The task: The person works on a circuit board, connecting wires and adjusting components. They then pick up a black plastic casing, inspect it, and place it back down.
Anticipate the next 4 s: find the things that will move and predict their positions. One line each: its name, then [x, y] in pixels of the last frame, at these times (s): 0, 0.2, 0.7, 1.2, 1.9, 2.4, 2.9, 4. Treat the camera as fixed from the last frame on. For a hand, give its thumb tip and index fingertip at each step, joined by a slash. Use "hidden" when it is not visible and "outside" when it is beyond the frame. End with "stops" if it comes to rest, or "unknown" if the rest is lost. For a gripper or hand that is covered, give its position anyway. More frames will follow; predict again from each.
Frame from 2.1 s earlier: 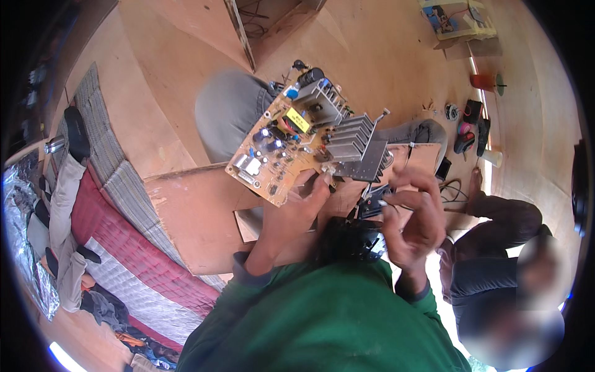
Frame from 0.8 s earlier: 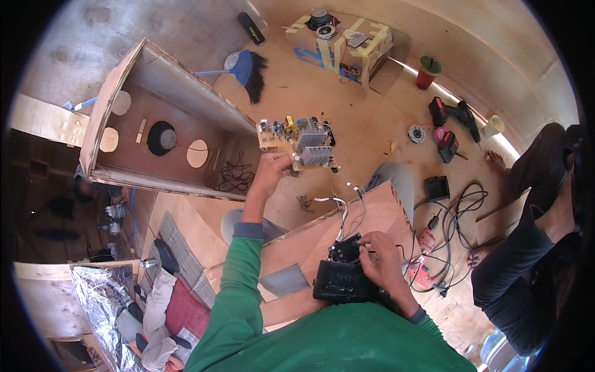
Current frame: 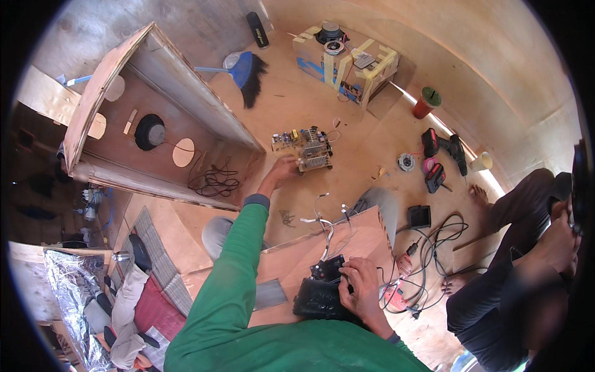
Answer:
black plastic casing cover: [325, 300] [325, 300] [334, 302] [338, 298] [305, 293] [281, 301] [276, 303] [262, 306]
black control panel with green circuit board: [325, 301] [325, 301] [333, 302] [338, 298] [304, 294] [284, 310] [278, 311] [262, 312]
left hand: [299, 161]/[303, 162] [298, 163]/[302, 163] [300, 161]/[301, 161] [284, 179]/[283, 182] [258, 292]/[264, 284] [248, 321]/[246, 313] [243, 321]/[241, 313] [231, 312]/[228, 307]
right hand: [344, 280]/[344, 270] [338, 293]/[341, 279] [369, 296]/[378, 281] [363, 301]/[362, 291] [338, 291]/[337, 281] [308, 302]/[308, 291] [299, 304]/[298, 292] [284, 308]/[288, 300]

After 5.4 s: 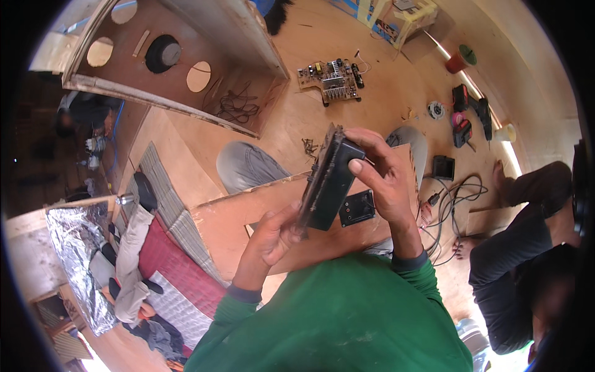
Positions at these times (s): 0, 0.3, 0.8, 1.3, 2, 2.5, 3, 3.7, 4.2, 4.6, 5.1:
black plastic casing cover: [336, 184] [352, 198] [348, 203] [347, 194] [337, 198] [327, 168] [324, 168] [320, 168] [318, 159] [324, 163] [327, 167]
black control panel with green circuit board: [317, 181] [330, 196] [327, 199] [325, 193] [321, 205] [312, 180] [308, 181] [306, 181] [305, 172] [313, 180] [316, 186]
left hand: [292, 202]/[306, 206] [304, 204]/[293, 187] [339, 203]/[310, 144] [338, 231]/[312, 146] [328, 218]/[312, 152] [294, 153]/[306, 145] [296, 159]/[302, 145] [280, 147]/[297, 143] [266, 140]/[288, 136] [277, 153]/[297, 144] [282, 167]/[294, 152]
right hand: [352, 164]/[348, 136] [363, 165]/[353, 146] [343, 183]/[343, 152] [340, 216]/[345, 165] [332, 200]/[335, 160] [341, 180]/[337, 145] [337, 183]/[332, 152] [339, 168]/[328, 154] [335, 211]/[347, 146] [349, 216]/[365, 155] [369, 214]/[371, 154]

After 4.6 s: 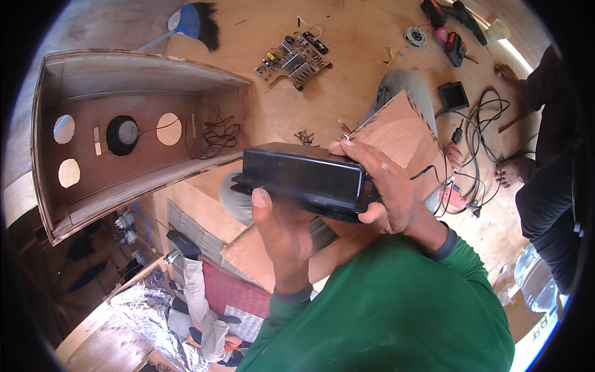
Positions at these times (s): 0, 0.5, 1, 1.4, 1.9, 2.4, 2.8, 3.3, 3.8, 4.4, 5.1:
black plastic casing cover: [305, 176] [310, 178] [307, 172] [342, 186] [370, 184] [357, 197] [327, 170] [275, 152] [269, 155] [282, 162] [374, 261]
black control panel with green circuit board: [300, 201] [308, 205] [302, 201] [320, 205] [338, 212] [329, 221] [310, 204] [280, 180] [273, 180] [286, 184] [347, 271]
left hand: [250, 192]/[275, 162] [263, 203]/[278, 169] [266, 189]/[286, 160] [332, 222]/[296, 148] [357, 267]/[301, 158] [330, 236]/[300, 157] [262, 179]/[305, 152] [250, 166]/[289, 146] [254, 162]/[295, 145] [235, 179]/[276, 148] [359, 297]/[335, 232]
right hand: [354, 228]/[347, 144] [375, 220]/[355, 137] [369, 207]/[348, 139] [349, 200]/[335, 141] [378, 238]/[369, 156] [351, 204]/[340, 156] [357, 155]/[325, 141] [301, 159]/[279, 138] [310, 160]/[294, 140] [345, 172]/[328, 161] [379, 286]/[353, 232]

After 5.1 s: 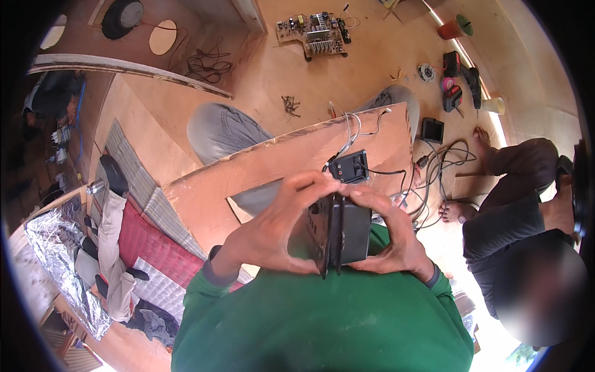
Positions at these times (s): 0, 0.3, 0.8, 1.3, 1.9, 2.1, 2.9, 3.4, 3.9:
black plastic casing cover: [352, 231] [355, 240] [373, 223] [438, 66] [378, 60] [378, 59] [383, 71] stops
black control panel with green circuit board: [324, 234] [320, 245] [309, 226] [258, 170] [241, 160] [223, 180] [183, 264] [177, 289] [180, 273]
left hand: [322, 268]/[336, 187] [323, 282]/[321, 213] [315, 279]/[291, 196] [225, 219]/[210, 122] [188, 185]/[204, 125] [157, 207]/[193, 129] [129, 312]/[133, 209] [118, 314]/[136, 232] [117, 295]/[138, 226]
right hand: [346, 260]/[349, 194] [346, 275]/[352, 215] [372, 264]/[391, 188] [476, 79]/[461, 63] [370, 67]/[368, 36] [368, 61]/[369, 32] [278, 153]/[269, 143] [271, 208]/[266, 190] [291, 140]/[315, 127]

